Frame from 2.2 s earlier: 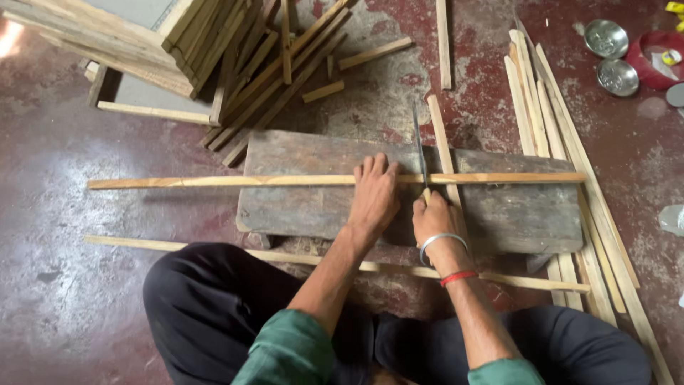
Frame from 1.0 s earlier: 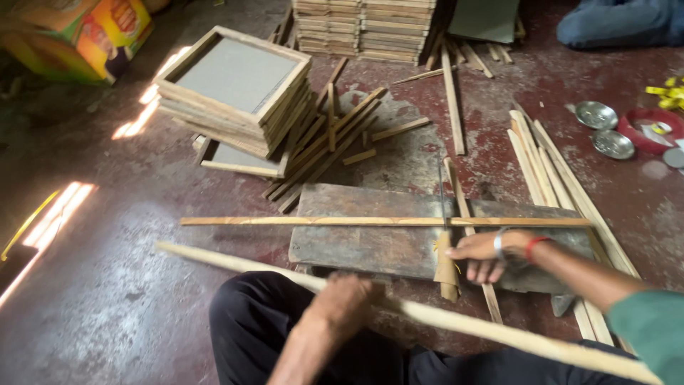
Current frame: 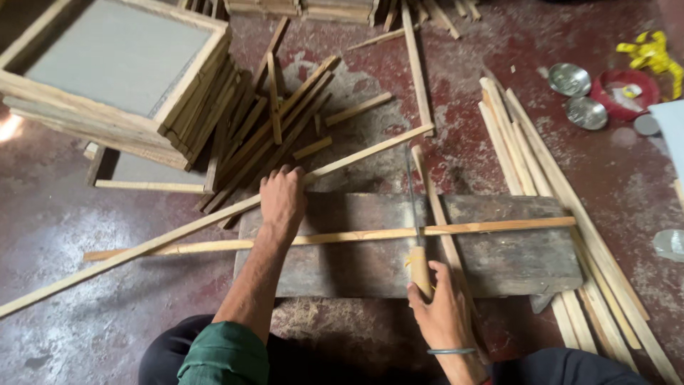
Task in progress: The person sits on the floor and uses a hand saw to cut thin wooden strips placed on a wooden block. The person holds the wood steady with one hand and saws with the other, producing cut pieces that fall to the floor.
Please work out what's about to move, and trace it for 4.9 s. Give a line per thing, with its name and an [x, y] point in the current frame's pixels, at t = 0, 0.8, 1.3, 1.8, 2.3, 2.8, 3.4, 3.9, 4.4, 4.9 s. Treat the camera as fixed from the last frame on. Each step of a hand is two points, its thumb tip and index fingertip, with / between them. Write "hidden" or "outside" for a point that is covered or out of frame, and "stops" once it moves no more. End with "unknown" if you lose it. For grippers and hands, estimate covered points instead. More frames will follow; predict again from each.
hand saw with wooden handle: [417, 233] [421, 254] [423, 251] [423, 266] [432, 263] [432, 278] [426, 241] [430, 282] [423, 255] [435, 276]
long orange-tinted wooden strip: [333, 237] [338, 255] [338, 255] [332, 254] [339, 247] [338, 259] [328, 244] [337, 250] [328, 237] [348, 253]
long pale wooden strip: [214, 218] [193, 256] stops
left hand: [296, 188]/[303, 179] [393, 257]/[396, 244] [387, 266]/[391, 247] [390, 262]/[393, 242] [393, 266]/[395, 239] [392, 265]/[395, 238] [397, 275]/[397, 250] [394, 266]/[396, 236] [396, 268]/[394, 235] [393, 270]/[396, 242]
right hand: [410, 283]/[433, 262] [415, 295]/[433, 282] [414, 293]/[423, 292] [416, 312]/[432, 296] [419, 307]/[434, 297] [417, 309]/[429, 293] [421, 303]/[435, 295] [418, 322]/[431, 309] [417, 295]/[430, 291] [422, 318]/[438, 307]

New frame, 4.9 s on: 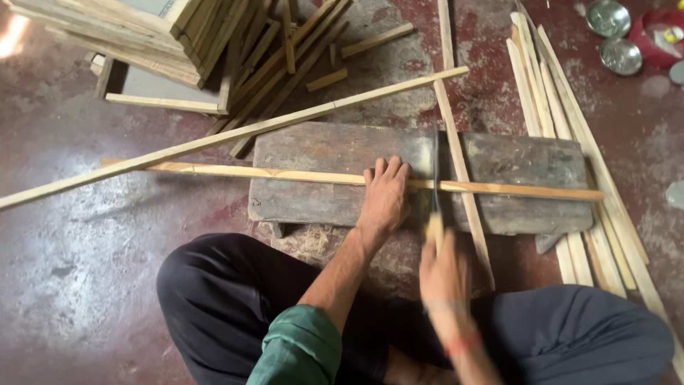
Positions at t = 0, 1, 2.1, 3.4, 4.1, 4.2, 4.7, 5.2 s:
hand saw with wooden handle: [436, 203] [432, 211] [434, 187] [441, 231] [439, 206] [440, 159] [440, 220] [435, 170]
long orange-tinted wooden strip: [353, 180] [342, 172] [347, 173] [342, 179] [362, 172] [348, 161] [349, 181] [342, 159]
left hand: [396, 197]/[400, 170] [398, 187]/[402, 156] [402, 198]/[404, 167] [402, 187]/[407, 157] [410, 186]/[409, 150] [409, 192]/[410, 158] stops
right hand: [423, 241]/[438, 232] [422, 242]/[440, 229] [426, 234]/[437, 231] [437, 256]/[455, 243] [429, 236]/[448, 219] [432, 221]/[442, 218] [432, 239]/[444, 227] [432, 218]/[443, 217]

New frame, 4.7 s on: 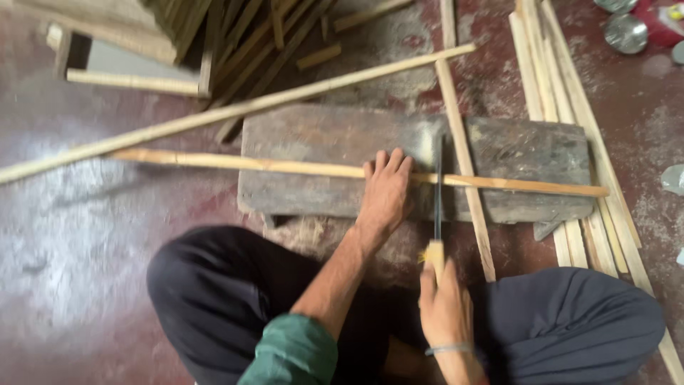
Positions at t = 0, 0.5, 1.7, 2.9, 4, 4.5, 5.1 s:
hand saw with wooden handle: [438, 220] [437, 166] [436, 179] [433, 189] [444, 188] [444, 148] [448, 156]
long orange-tinted wooden strip: [344, 171] [338, 147] [343, 165] [355, 157] [330, 152] [316, 140] [334, 141]
left hand: [409, 187]/[411, 157] [410, 186]/[411, 153] [395, 179]/[401, 155] [401, 172]/[406, 156] [406, 163]/[407, 140] [406, 156]/[409, 136] [407, 157]/[409, 137]
right hand: [428, 241]/[440, 227] [429, 217]/[440, 215] [427, 219]/[440, 223] [422, 225]/[436, 221] [433, 216]/[440, 214] [439, 191]/[444, 197] [437, 188]/[440, 193]

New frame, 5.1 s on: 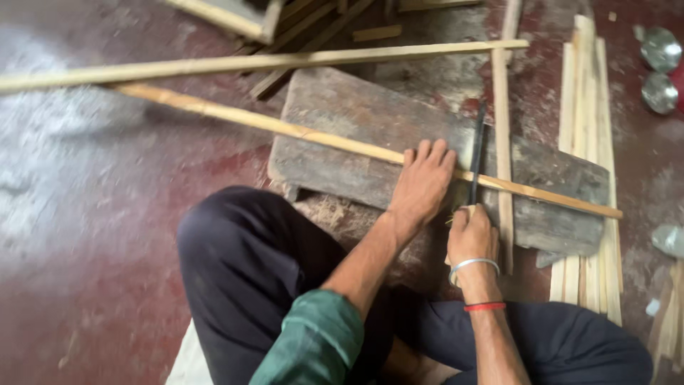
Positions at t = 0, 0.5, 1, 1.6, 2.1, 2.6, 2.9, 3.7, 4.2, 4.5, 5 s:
hand saw with wooden handle: [473, 190] [459, 221] [453, 218] [449, 221] [449, 218] [437, 218] [444, 221] [452, 241] [441, 227] [437, 233] [433, 237]
long orange-tinted wooden strip: [369, 151] [361, 165] [377, 179] [385, 174] [427, 178] [411, 179] [390, 175] [366, 162] [368, 160] [370, 160] [376, 162]
left hand: [437, 183]/[445, 165] [429, 190]/[438, 166] [416, 214]/[428, 187] [414, 193]/[428, 175] [439, 190]/[444, 179] [430, 193]/[435, 180] [420, 192]/[426, 177] [420, 177]/[419, 165] [415, 176]/[419, 162] [422, 175]/[428, 164] [426, 174]/[433, 165]
right hand: [458, 218]/[457, 223] [447, 236]/[448, 239] [437, 235]/[440, 241] [440, 244]/[443, 241] [437, 243]/[443, 245] [428, 243]/[427, 246] [438, 245]/[426, 247] [453, 278]/[454, 268] [435, 266]/[446, 258] [431, 269]/[438, 263] [426, 274]/[433, 268]

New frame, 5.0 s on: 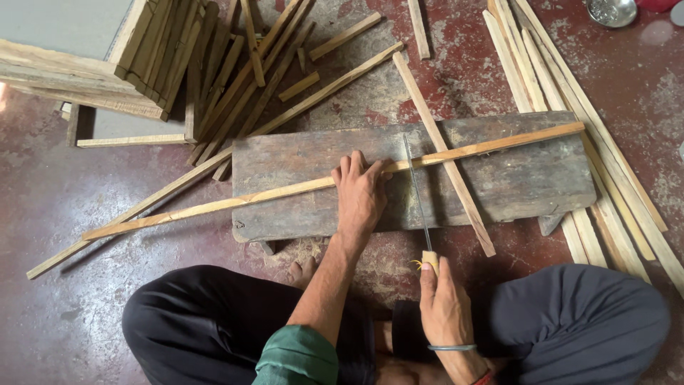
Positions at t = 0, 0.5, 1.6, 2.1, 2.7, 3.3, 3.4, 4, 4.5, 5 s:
hand saw with wooden handle: [425, 228] [423, 230] [431, 208] [414, 186] [412, 183] [421, 202] [420, 205] [411, 192] [410, 177] [407, 172]
right hand: [426, 267]/[441, 258] [423, 269]/[431, 268] [439, 248]/[441, 238] [417, 214]/[425, 213] [413, 211]/[421, 213] [428, 235]/[440, 231] [427, 231]/[443, 222] [427, 216]/[440, 216] [425, 203]/[436, 212] [422, 199]/[432, 206]

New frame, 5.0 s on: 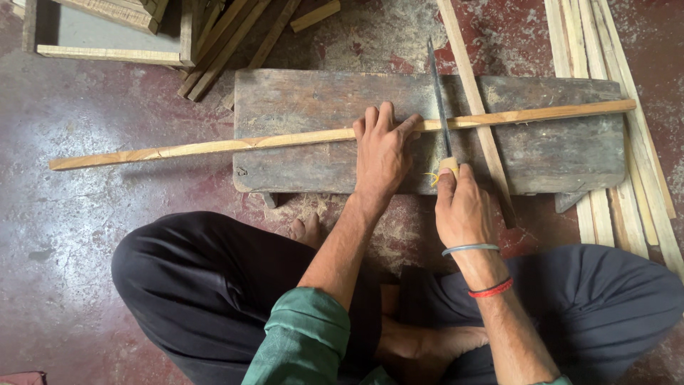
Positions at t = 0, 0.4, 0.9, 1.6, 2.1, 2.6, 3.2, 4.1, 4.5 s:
hand saw with wooden handle: [446, 139] [448, 133] [442, 186] [523, 156] [577, 143] stops
long orange-tinted wooden strip: [343, 135] [347, 132] [342, 138] [340, 135] [348, 140] [362, 136] [357, 138] [362, 137] [361, 134]
left hand: [414, 138]/[418, 116] [414, 135]/[420, 117] [406, 140]/[418, 115] [408, 138]/[415, 121] [408, 142]/[410, 129] [421, 139]/[407, 135] [429, 138]/[409, 137] [433, 135]/[413, 130] [427, 133]/[417, 119]
right hand: [444, 170]/[451, 179] [443, 169]/[451, 176] [438, 212]/[456, 199] [501, 186]/[504, 190] [466, 148]/[480, 118] [436, 141]/[449, 125] [440, 137]/[446, 129] [451, 140]/[447, 123] [456, 136]/[452, 118]

